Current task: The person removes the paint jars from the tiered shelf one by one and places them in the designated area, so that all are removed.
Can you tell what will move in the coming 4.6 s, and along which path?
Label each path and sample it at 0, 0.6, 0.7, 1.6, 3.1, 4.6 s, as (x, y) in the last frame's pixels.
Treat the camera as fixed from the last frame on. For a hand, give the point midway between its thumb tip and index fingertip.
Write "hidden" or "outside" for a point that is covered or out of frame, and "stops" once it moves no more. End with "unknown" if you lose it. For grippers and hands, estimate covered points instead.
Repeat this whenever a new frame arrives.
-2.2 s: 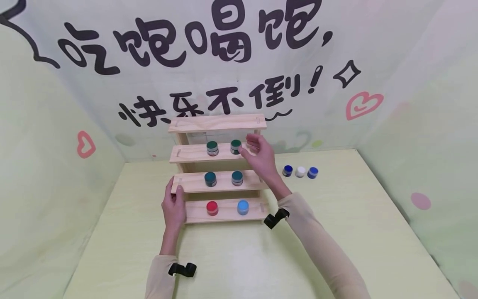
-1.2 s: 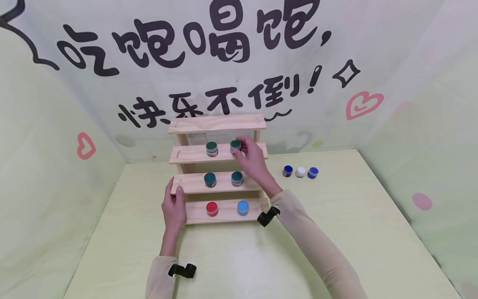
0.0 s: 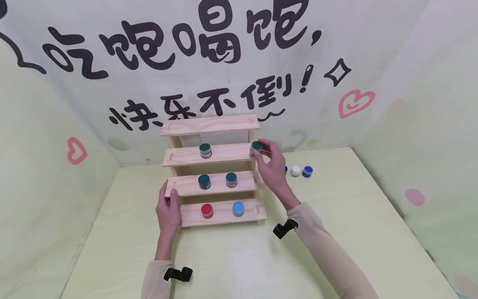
green-lidded paint jar: (256, 149) (273, 150) (275, 151) (287, 161) (285, 179) (283, 181)
right hand: (257, 145) (273, 148) (276, 148) (289, 159) (288, 178) (288, 175)

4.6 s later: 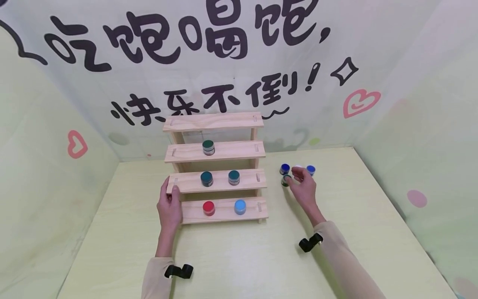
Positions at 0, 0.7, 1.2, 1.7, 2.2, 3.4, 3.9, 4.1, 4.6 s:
right hand: (291, 174) (288, 165) (277, 158) (259, 153) (238, 147) (212, 144) (207, 145) (207, 145) (210, 148)

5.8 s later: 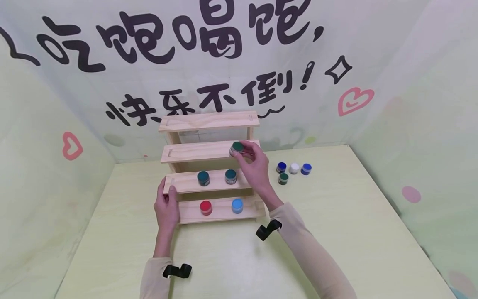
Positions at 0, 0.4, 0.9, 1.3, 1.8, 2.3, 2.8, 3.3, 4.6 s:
green-lidded paint jar: (236, 149) (249, 148) (262, 150) (271, 151) (281, 155) (292, 161) (299, 167) (300, 172) (296, 178)
right hand: (236, 147) (250, 146) (263, 148) (273, 151) (283, 154) (294, 160) (301, 166) (302, 170) (301, 176)

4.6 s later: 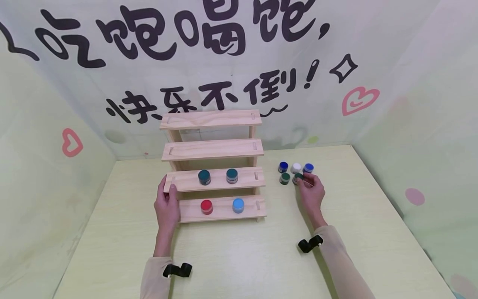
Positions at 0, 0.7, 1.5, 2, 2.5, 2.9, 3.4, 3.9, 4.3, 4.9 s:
teal-lidded paint jar: (232, 175) (232, 175) (232, 175) (232, 175) (232, 175) (232, 176) (233, 176) (246, 174) (258, 174) (276, 168)
right hand: (303, 176) (297, 168) (271, 171) (255, 172) (238, 176) (232, 176) (232, 176) (245, 174) (258, 173) (276, 168)

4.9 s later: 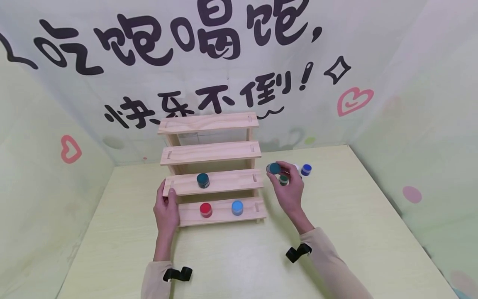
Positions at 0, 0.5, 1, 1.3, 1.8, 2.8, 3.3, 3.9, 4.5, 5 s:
teal-lidded paint jar: (273, 169) (285, 169) (300, 168) (307, 165) (312, 168) (311, 178) stops
right hand: (274, 169) (287, 168) (301, 167) (309, 164) (314, 166) (313, 176) (313, 178) (315, 175) (307, 169) (295, 168)

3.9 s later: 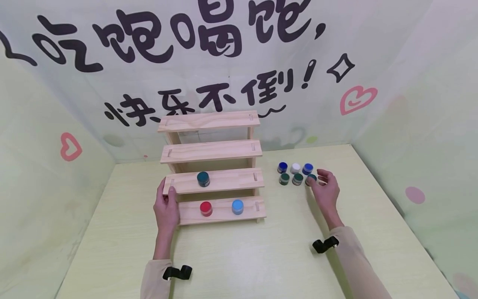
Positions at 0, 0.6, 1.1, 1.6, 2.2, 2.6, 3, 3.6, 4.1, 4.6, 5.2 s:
teal-lidded paint jar: (203, 179) (203, 179) (203, 179) (203, 179) (203, 179) (203, 179) (203, 179) (203, 179) (203, 179) (204, 180) (216, 178)
right hand: (316, 175) (308, 168) (296, 167) (278, 171) (248, 175) (229, 179) (220, 180) (207, 180) (204, 181) (203, 182) (216, 181)

